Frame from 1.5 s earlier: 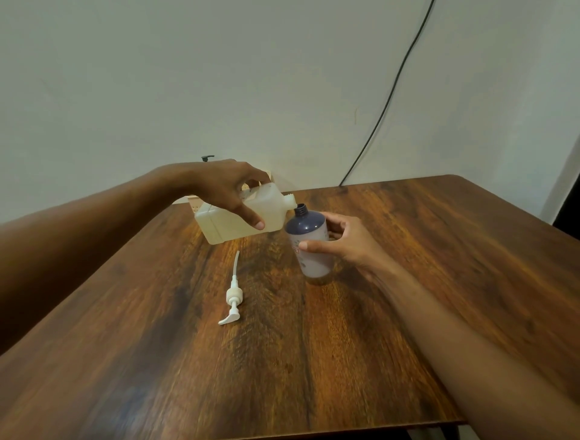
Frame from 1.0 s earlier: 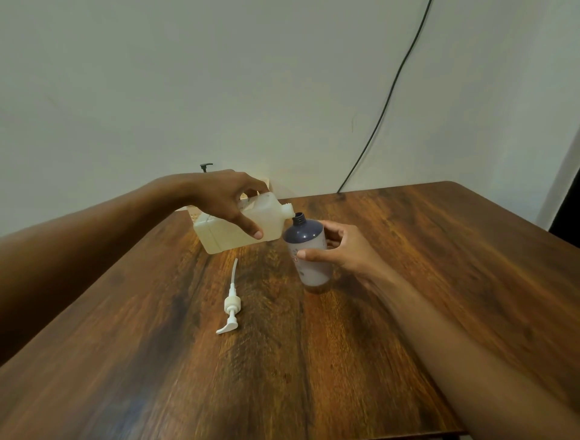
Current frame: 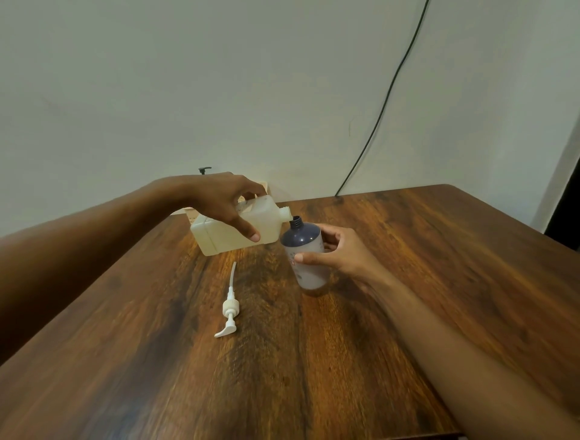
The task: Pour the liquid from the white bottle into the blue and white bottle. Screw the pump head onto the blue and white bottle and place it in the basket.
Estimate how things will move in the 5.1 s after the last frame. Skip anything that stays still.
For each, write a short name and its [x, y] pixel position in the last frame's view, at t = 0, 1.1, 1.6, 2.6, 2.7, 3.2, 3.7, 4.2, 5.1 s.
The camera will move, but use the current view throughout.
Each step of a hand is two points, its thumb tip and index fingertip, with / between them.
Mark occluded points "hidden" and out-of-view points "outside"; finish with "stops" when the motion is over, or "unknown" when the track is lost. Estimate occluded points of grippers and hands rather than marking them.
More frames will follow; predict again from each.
translucent white square bottle: [239, 228] [234, 231] [223, 237] [187, 263] [186, 263] [183, 266] [162, 270] stops
blue and white bottle: [305, 256] [300, 227] [295, 227] [296, 238] [295, 239] [289, 237] [273, 226] [269, 228] [269, 244]
left hand: [259, 231]/[268, 198] [247, 222]/[240, 193] [234, 226]/[227, 197] [198, 251]/[176, 235] [197, 251]/[176, 235] [197, 257]/[172, 236] [241, 218]/[211, 161] [283, 234]/[261, 194] [285, 252]/[262, 211]
right hand: [297, 256]/[301, 225] [294, 229]/[301, 199] [290, 228]/[297, 197] [290, 239]/[297, 208] [289, 239]/[296, 209] [281, 236]/[291, 207] [264, 226]/[274, 197] [257, 230]/[271, 198] [380, 286]/[356, 286]

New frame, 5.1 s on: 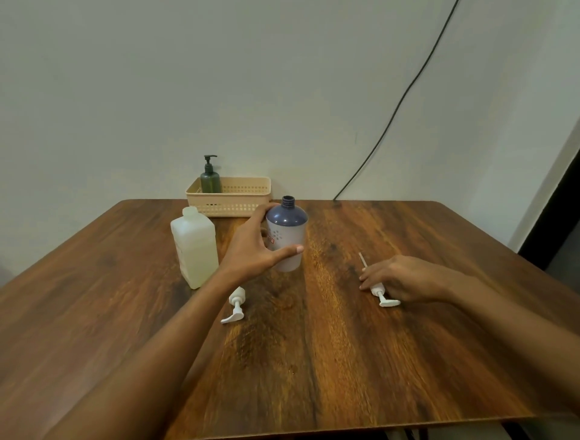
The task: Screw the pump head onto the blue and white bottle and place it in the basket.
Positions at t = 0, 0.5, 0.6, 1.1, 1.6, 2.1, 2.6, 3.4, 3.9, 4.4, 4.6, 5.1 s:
white pump head: [378, 289] [365, 261] [358, 244] [359, 131] [330, 135] [297, 183] [292, 196] [293, 200] [291, 200] [290, 195] [288, 193] [293, 190]
left hand: [303, 245]/[281, 204] [301, 247]/[280, 205] [302, 246]/[282, 205] [303, 245]/[283, 203] [306, 246]/[285, 203] [305, 246]/[284, 203] [304, 244]/[283, 202] [304, 246]/[281, 203] [304, 249]/[282, 205] [305, 242]/[281, 198] [303, 242]/[280, 199] [306, 240]/[282, 192]
right hand: [381, 288]/[358, 286] [367, 262]/[352, 251] [360, 247]/[346, 232] [348, 146]/[349, 133] [321, 148]/[322, 137] [291, 194]/[291, 179] [289, 206]/[287, 193] [292, 198]/[288, 192] [286, 204]/[292, 198] [287, 204]/[287, 188] [281, 203]/[285, 186] [282, 199]/[281, 191]

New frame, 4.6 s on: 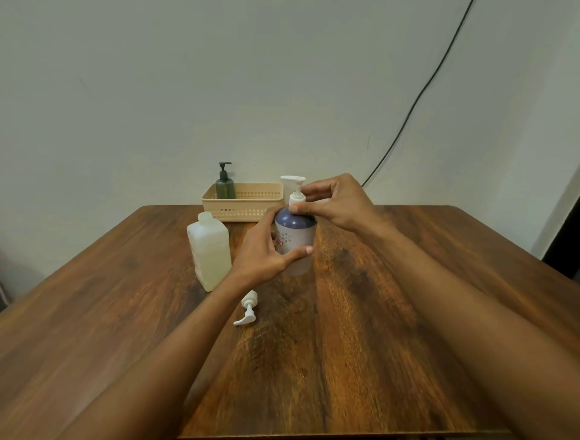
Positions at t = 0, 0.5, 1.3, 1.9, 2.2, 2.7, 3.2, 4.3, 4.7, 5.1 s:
blue and white bottle: [295, 239] [299, 239] [296, 236] [297, 236] [300, 234] [305, 240] [309, 242] [297, 229] [290, 205] [278, 168]
white pump head: [297, 199] [302, 196] [296, 188] [301, 190] [303, 194] [310, 194] [317, 195] [299, 189] [291, 170] [277, 135]
left hand: [313, 246]/[291, 204] [316, 244]/[293, 197] [316, 237]/[290, 200] [316, 241]/[291, 201] [319, 239]/[294, 200] [323, 245]/[300, 204] [329, 246]/[305, 199] [314, 233]/[290, 195] [305, 209]/[283, 178] [289, 168]/[272, 148]
right hand: [292, 208]/[296, 191] [293, 204]/[292, 197] [280, 195]/[297, 184] [285, 196]/[301, 192] [295, 180]/[293, 185] [287, 200]/[308, 196] [292, 204]/[309, 198] [299, 192]/[300, 177] [292, 188]/[295, 175] [278, 147]/[284, 139]

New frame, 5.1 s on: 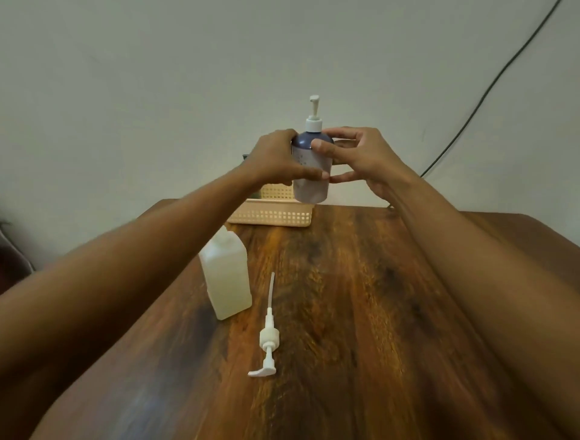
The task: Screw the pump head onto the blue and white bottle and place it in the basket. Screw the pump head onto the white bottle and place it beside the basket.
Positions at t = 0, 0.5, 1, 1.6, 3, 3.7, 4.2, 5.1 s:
translucent white square bottle: [226, 273] [226, 273] [226, 273] [226, 273] [226, 273] [227, 270] [230, 268] [304, 271]
blue and white bottle: [312, 168] [301, 161] [300, 182] [299, 188] [299, 192] stops
pump head with cream collar: [269, 337] [269, 337] [269, 337] [269, 337] [269, 337] [269, 337] [272, 328] [409, 88]
white pump head: [314, 125] [303, 134] [299, 158] [299, 168] [298, 173] stops
left hand: [328, 170]/[305, 142] [289, 161]/[289, 146] [285, 181]/[291, 169] [285, 189]/[291, 183] [296, 212]/[282, 163] [244, 265]/[207, 215] [241, 272]/[211, 245] [324, 279]/[295, 239]
right hand: [314, 143]/[322, 131] [300, 147]/[312, 139] [297, 170]/[306, 160] [296, 179]/[305, 168] [329, 192]/[344, 155] [289, 322]/[257, 319] [276, 335]/[251, 329] [406, 114]/[412, 84]

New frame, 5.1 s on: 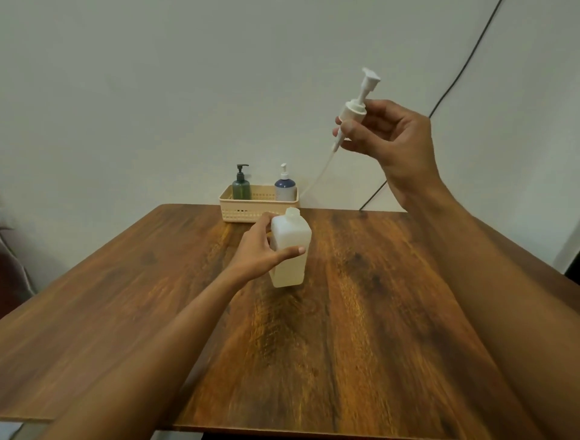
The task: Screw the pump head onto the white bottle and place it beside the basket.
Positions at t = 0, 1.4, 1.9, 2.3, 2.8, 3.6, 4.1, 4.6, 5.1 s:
translucent white square bottle: [289, 249] [305, 247] [311, 254] [312, 253] [319, 253] [326, 255] [330, 252] [328, 247] [327, 243]
pump head with cream collar: [353, 113] [310, 201] [319, 210] [320, 206] [324, 206] [332, 207] [335, 204] [331, 199] [329, 194]
left hand: [303, 246]/[282, 220] [321, 240]/[300, 211] [329, 250]/[305, 220] [331, 249]/[307, 216] [336, 247]/[314, 216] [344, 251]/[321, 215] [347, 248]/[324, 207] [345, 238]/[321, 208] [343, 235]/[318, 205]
right hand: [346, 128]/[352, 111] [310, 212]/[308, 198] [314, 200]/[314, 196] [308, 210]/[320, 209] [319, 211]/[317, 204] [315, 216]/[324, 205] [313, 208]/[337, 204] [323, 207]/[338, 205] [323, 194]/[325, 189]

